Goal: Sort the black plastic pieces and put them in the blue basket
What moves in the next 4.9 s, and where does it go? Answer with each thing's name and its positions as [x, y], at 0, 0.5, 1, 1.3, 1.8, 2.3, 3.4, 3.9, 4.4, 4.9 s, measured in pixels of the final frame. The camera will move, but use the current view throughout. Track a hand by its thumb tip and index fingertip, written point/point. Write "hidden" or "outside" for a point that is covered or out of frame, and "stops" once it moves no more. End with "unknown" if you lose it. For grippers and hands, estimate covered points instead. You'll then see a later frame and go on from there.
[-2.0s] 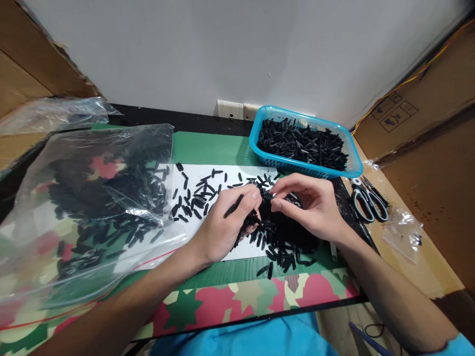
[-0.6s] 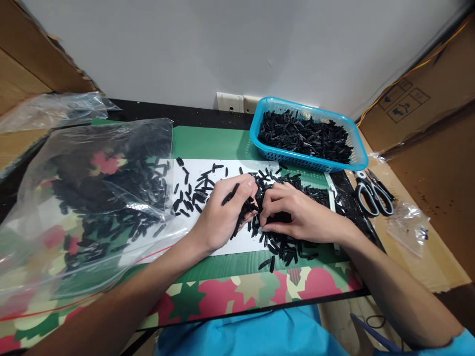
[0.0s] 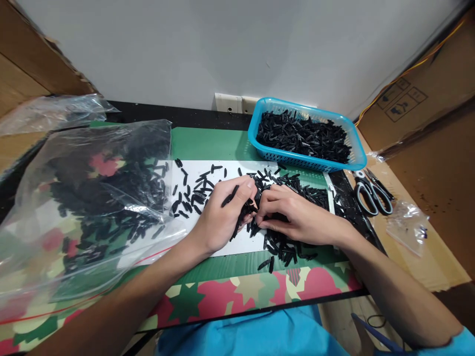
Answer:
handful of black plastic pieces: [244, 213] [249, 223] [246, 218] [244, 217] [245, 217] [245, 217] [243, 215] [245, 216] [250, 221] [247, 218]
left hand: [260, 180]/[252, 203] [268, 190]/[261, 216] [262, 186]/[253, 211] [260, 184]/[252, 208] [260, 184]/[254, 209] [261, 185]/[255, 210] [257, 182]/[250, 208] [259, 188]/[250, 210] [265, 193]/[254, 220] [262, 187]/[252, 212]
right hand: [260, 224]/[261, 230] [269, 193]/[264, 193] [271, 189]/[273, 189] [283, 172]/[272, 182] [268, 190]/[267, 193] [264, 190]/[263, 198] [263, 195]/[260, 192] [266, 199]/[258, 200] [268, 203]/[263, 211] [270, 199]/[265, 212]

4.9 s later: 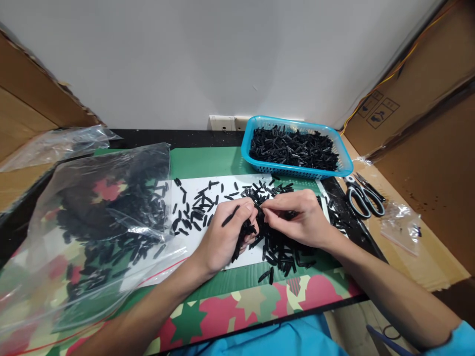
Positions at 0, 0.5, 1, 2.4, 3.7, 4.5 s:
left hand: [257, 201]/[250, 225] [256, 201]/[249, 224] [257, 202]/[251, 227] [260, 205]/[251, 229] [265, 209]/[254, 234] [257, 204]/[251, 230]
right hand: [265, 211]/[263, 224] [263, 212]/[256, 218] [262, 213]/[258, 222] [268, 210]/[273, 225] [265, 212]/[274, 232] [269, 201]/[265, 206]

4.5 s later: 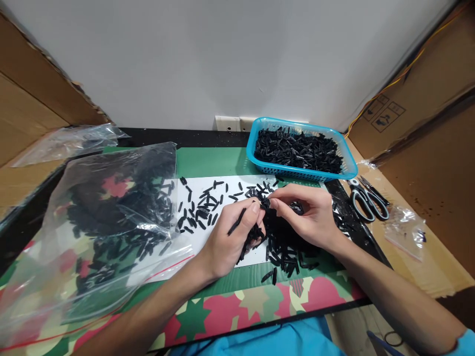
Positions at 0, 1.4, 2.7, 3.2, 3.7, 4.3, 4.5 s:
handful of black plastic pieces: [252, 235] [259, 247] [257, 242] [244, 242] [239, 247] [241, 247] [239, 244]
small black plastic piece: [265, 203] [268, 214] [267, 212] [265, 214] [268, 221] [268, 218] [265, 217]
left hand: [263, 204]/[256, 229] [271, 220]/[258, 243] [268, 213]/[261, 241] [265, 208]/[254, 234] [268, 213]/[252, 242] [267, 213]/[254, 242] [264, 210]/[252, 237]
right hand: [274, 201]/[270, 205] [275, 223]/[274, 236] [270, 224]/[272, 227] [271, 219]/[270, 216] [271, 228]/[270, 229] [273, 219]/[268, 228] [270, 219]/[272, 228]

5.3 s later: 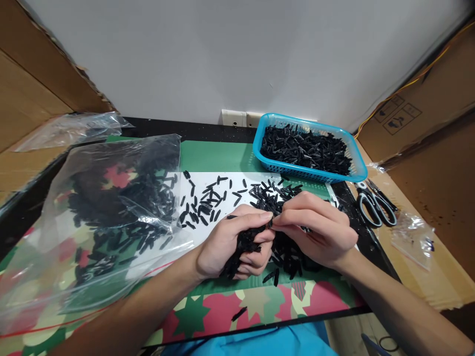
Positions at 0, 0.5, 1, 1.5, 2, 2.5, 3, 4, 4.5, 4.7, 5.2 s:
handful of black plastic pieces: [244, 245] [247, 248] [252, 253] [254, 252] [251, 248] [249, 242] [238, 242] [252, 247] [253, 245] [253, 247] [247, 242]
small black plastic piece: [271, 222] [273, 219] [274, 218] [274, 219] [271, 222] [269, 211] [265, 212] [271, 214] [269, 218] [269, 221] [268, 216]
left hand: [272, 212]/[256, 242] [273, 211]/[262, 242] [273, 210]/[267, 244] [276, 211]/[269, 245] [277, 213]/[265, 240] [271, 203]/[260, 231] [264, 204]/[254, 233] [272, 206]/[266, 238] [272, 212]/[265, 237] [275, 213]/[264, 240] [268, 206]/[259, 233]
right hand: [278, 223]/[275, 225] [281, 221]/[272, 225] [281, 217]/[274, 221] [279, 216]/[275, 227] [278, 218]/[277, 229] [280, 224]/[277, 236] [287, 210]/[285, 217] [280, 217]/[271, 219] [276, 213]/[272, 222] [276, 215]/[274, 226] [277, 218]/[274, 227]

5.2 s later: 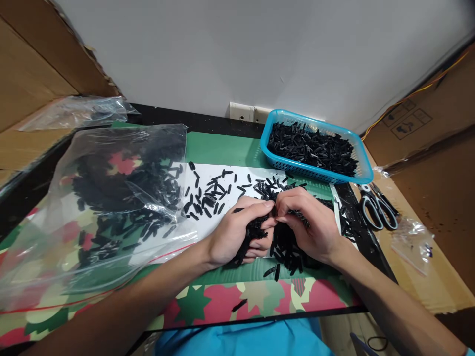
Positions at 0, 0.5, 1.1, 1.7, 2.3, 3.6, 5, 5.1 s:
small black plastic piece: [274, 211] [279, 214] [274, 208] [273, 215] [273, 211] [276, 208] [265, 215] [265, 213]
left hand: [274, 201]/[264, 226] [278, 207]/[260, 236] [275, 199]/[269, 231] [280, 212]/[267, 235] [273, 201]/[263, 225] [274, 205]/[264, 235] [265, 205]/[259, 232] [264, 203]/[259, 230]
right hand: [282, 213]/[280, 221] [287, 215]/[282, 220] [286, 212]/[274, 214] [283, 212]/[277, 222] [281, 214]/[280, 223] [282, 214]/[275, 219] [274, 206]/[269, 215] [272, 206]/[271, 216]

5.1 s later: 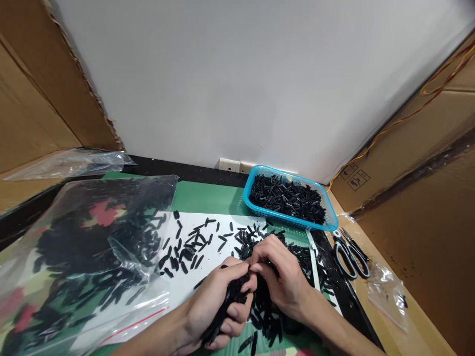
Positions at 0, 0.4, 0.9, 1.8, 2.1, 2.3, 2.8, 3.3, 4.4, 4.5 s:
handful of black plastic pieces: [231, 297] [229, 296] [231, 297] [222, 276] [225, 291] [225, 292] [226, 293] [230, 296] [247, 324] [248, 328]
small black plastic piece: [249, 268] [249, 265] [250, 268] [241, 244] [255, 256] [256, 260] [257, 258] [255, 262] hidden hidden
left hand: [250, 257]/[243, 289] [252, 251]/[242, 288] [253, 256]/[242, 290] [244, 232]/[235, 263] [251, 249]/[240, 285] [253, 252]/[239, 288] [255, 254]/[239, 289] [256, 250]/[242, 292] [276, 292]/[259, 311] [275, 302]/[262, 314]
right hand: [256, 261]/[255, 272] [258, 261]/[251, 269] [259, 262]/[253, 273] [261, 261]/[257, 269] [268, 258]/[262, 263] [265, 260]/[265, 266] [265, 268]/[260, 268] [256, 266]/[256, 264] [254, 283]/[243, 285] [252, 293]/[245, 302]

